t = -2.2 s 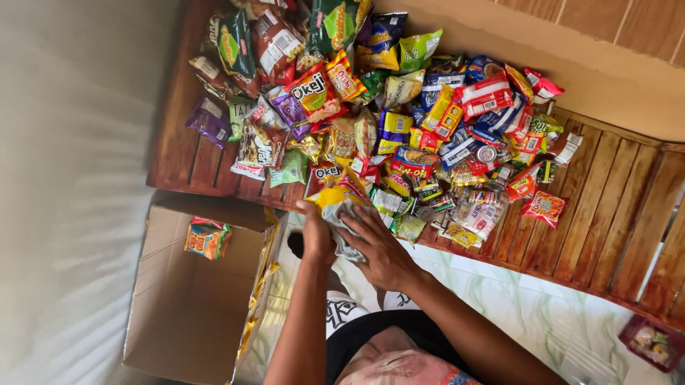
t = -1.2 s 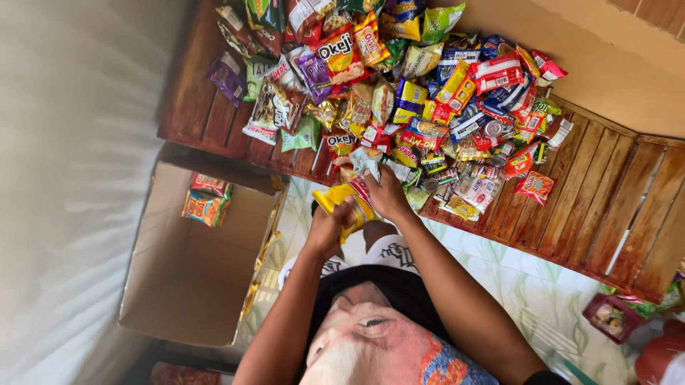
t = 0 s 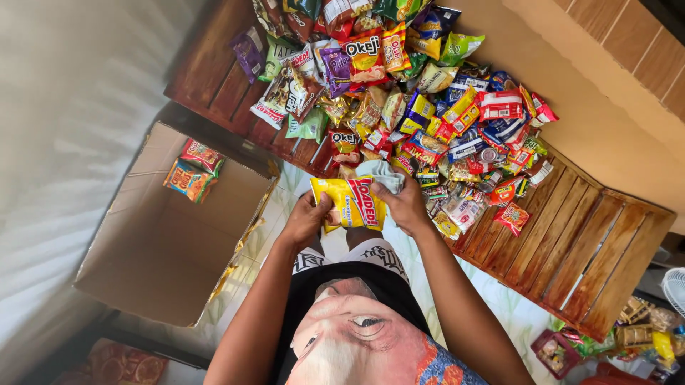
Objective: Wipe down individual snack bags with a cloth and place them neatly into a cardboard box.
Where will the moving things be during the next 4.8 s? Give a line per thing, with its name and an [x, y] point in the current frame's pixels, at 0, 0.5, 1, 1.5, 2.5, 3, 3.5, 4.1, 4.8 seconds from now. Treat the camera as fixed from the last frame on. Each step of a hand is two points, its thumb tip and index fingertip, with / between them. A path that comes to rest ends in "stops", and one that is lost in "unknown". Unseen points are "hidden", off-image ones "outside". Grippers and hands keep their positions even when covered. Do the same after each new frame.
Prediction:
yellow Loaded snack bag: [349, 203] [343, 196] [337, 209] [356, 225] [340, 181] [355, 210] [361, 214] [351, 207] [358, 208]
light blue cloth: [380, 174] [341, 227] [350, 189] [378, 186] [353, 190] [387, 186] [388, 178] [391, 196] [393, 181]
left hand: [329, 195]/[337, 185] [308, 176]/[349, 180] [329, 188]/[351, 197] [341, 198]/[358, 213] [327, 182]/[353, 191] [328, 186]/[349, 182] [352, 189]/[361, 186] [328, 178]/[349, 179] [339, 181]/[358, 185]
right hand: [372, 187]/[380, 171] [363, 231]/[343, 223] [342, 214]/[343, 186] [377, 172]/[383, 179] [349, 217]/[346, 192] [378, 189]/[380, 195] [387, 191]/[388, 179] [399, 208]/[394, 208] [402, 169]/[391, 165]

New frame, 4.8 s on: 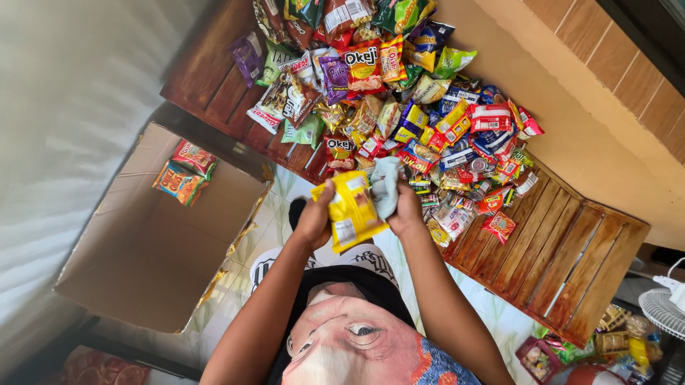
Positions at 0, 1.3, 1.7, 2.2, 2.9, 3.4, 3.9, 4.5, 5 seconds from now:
yellow Loaded snack bag: [351, 211] [327, 188] [326, 194] [327, 194] [355, 162] [333, 155] [246, 182] [227, 194] [238, 174]
light blue cloth: [385, 185] [369, 194] [361, 193] [372, 168] [424, 125] stops
left hand: [334, 183]/[352, 188] [337, 186]/[341, 181] [326, 187]/[329, 179] [307, 180]/[316, 180] [344, 150]/[352, 150] [329, 170]/[329, 169] [249, 199]/[253, 196] [233, 204]/[234, 205] [246, 188]/[237, 187]
right hand: [395, 173]/[383, 170] [348, 213]/[365, 186] [356, 192]/[360, 191] [366, 168]/[372, 159] [375, 160]/[366, 152] [338, 130]/[340, 128] [240, 159]/[245, 158] [227, 164]/[236, 170] [242, 165]/[245, 163]

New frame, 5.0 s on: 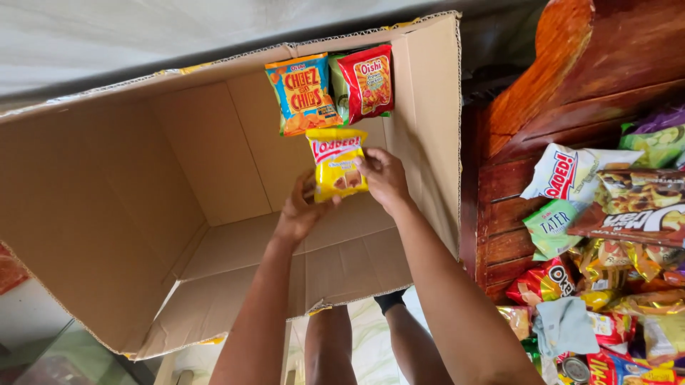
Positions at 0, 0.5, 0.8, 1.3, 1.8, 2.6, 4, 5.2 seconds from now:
yellow Loaded snack bag: [337, 164] [315, 96] [308, 88] [299, 87] [302, 88] [309, 90] [321, 90] [280, 101]
left hand: [337, 200]/[318, 175] [314, 118]/[296, 107] [306, 108]/[283, 92] [296, 106]/[278, 94] [294, 119]/[273, 94] [255, 114]/[291, 106] [312, 95]/[296, 92] [313, 154]/[310, 143]
right hand: [356, 158]/[357, 154] [339, 94]/[346, 87] [330, 92]/[342, 79] [322, 106]/[336, 97] [310, 75]/[338, 63] [327, 83]/[333, 67] [333, 99]/[352, 88] [342, 138]/[344, 137]

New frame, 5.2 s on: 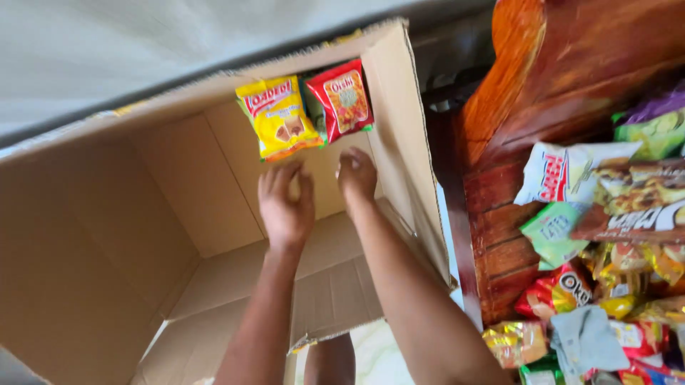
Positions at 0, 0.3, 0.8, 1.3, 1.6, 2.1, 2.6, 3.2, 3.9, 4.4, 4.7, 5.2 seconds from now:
light blue cloth: [588, 341] [588, 341] [588, 341] [588, 341] [588, 341] [588, 341] [588, 341] [588, 341] [556, 347] outside outside outside
brown Mang Juan chicharron bag: [636, 200] [636, 200] [636, 200] [636, 200] [636, 200] [604, 241] outside outside outside outside outside outside
left hand: [302, 172]/[298, 158] [330, 122]/[328, 91] [309, 120]/[322, 90] [330, 186]/[330, 182] [467, 272]/[461, 267] [595, 191]/[579, 181] [496, 351]/[482, 359] outside outside outside/[514, 369] outside outside
right hand: [342, 149]/[345, 148] [337, 119]/[339, 116] [319, 134]/[326, 132] [339, 239]/[336, 226] [486, 267]/[481, 256] [531, 232]/[521, 232] [585, 383]/[569, 374] outside/[540, 379] [514, 336]/[534, 326] outside outside outside

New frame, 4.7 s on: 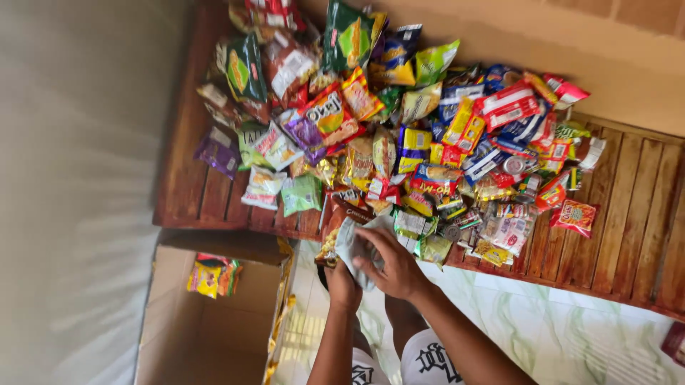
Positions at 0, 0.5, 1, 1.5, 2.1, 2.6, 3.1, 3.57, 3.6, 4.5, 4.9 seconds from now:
light blue cloth: [361, 245] [388, 220] [388, 220] [394, 281] [382, 290] [425, 245] [395, 263] [388, 270] [389, 272] [359, 307] [385, 233]
brown Mang Juan chicharron bag: [340, 233] [367, 261] [378, 282] [395, 298] [367, 300] [378, 292] [355, 274] [344, 271] [341, 275] [374, 319] [375, 337]
left hand: [347, 250]/[344, 237] [356, 273]/[337, 239] [369, 270]/[363, 248] [397, 288]/[397, 268] [374, 280]/[373, 258] [345, 278]/[355, 259] [329, 270]/[334, 247] [331, 274]/[327, 257] [330, 277]/[324, 258] [390, 306]/[388, 294] [377, 308]/[379, 280]
right hand: [357, 262]/[357, 232] [390, 211]/[383, 201] [381, 214]/[389, 194] [380, 262]/[389, 234] [382, 286]/[385, 243] [421, 228]/[421, 226] [398, 259]/[400, 234] [379, 263]/[374, 253] [376, 264]/[373, 255] [355, 305]/[359, 266] [378, 226]/[385, 227]

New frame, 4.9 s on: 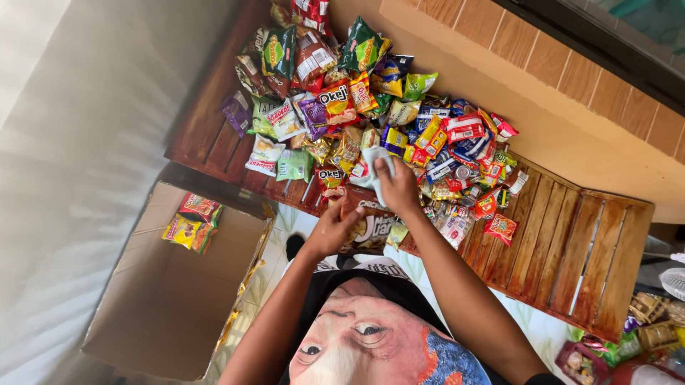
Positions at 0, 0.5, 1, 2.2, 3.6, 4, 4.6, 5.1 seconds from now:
light blue cloth: [378, 168] [359, 194] [365, 186] [402, 184] [345, 209] [384, 182] [368, 197] [386, 192]
brown Mang Juan chicharron bag: [364, 224] [363, 226] [354, 221] [355, 195] [340, 191] [368, 230] [362, 242] [346, 198]
left hand: [366, 213]/[368, 203] [356, 211]/[361, 208] [336, 194]/[345, 192] [328, 186]/[339, 175] [348, 204]/[357, 197] [347, 210]/[370, 214] [360, 211]/[372, 222] [323, 183]/[352, 182]
right hand: [373, 165]/[376, 174] [360, 190]/[362, 180] [376, 178]/[378, 172] [420, 163]/[400, 165] [347, 232]/[359, 183] [382, 180]/[375, 192] [364, 197]/[360, 198] [392, 190]/[376, 189]

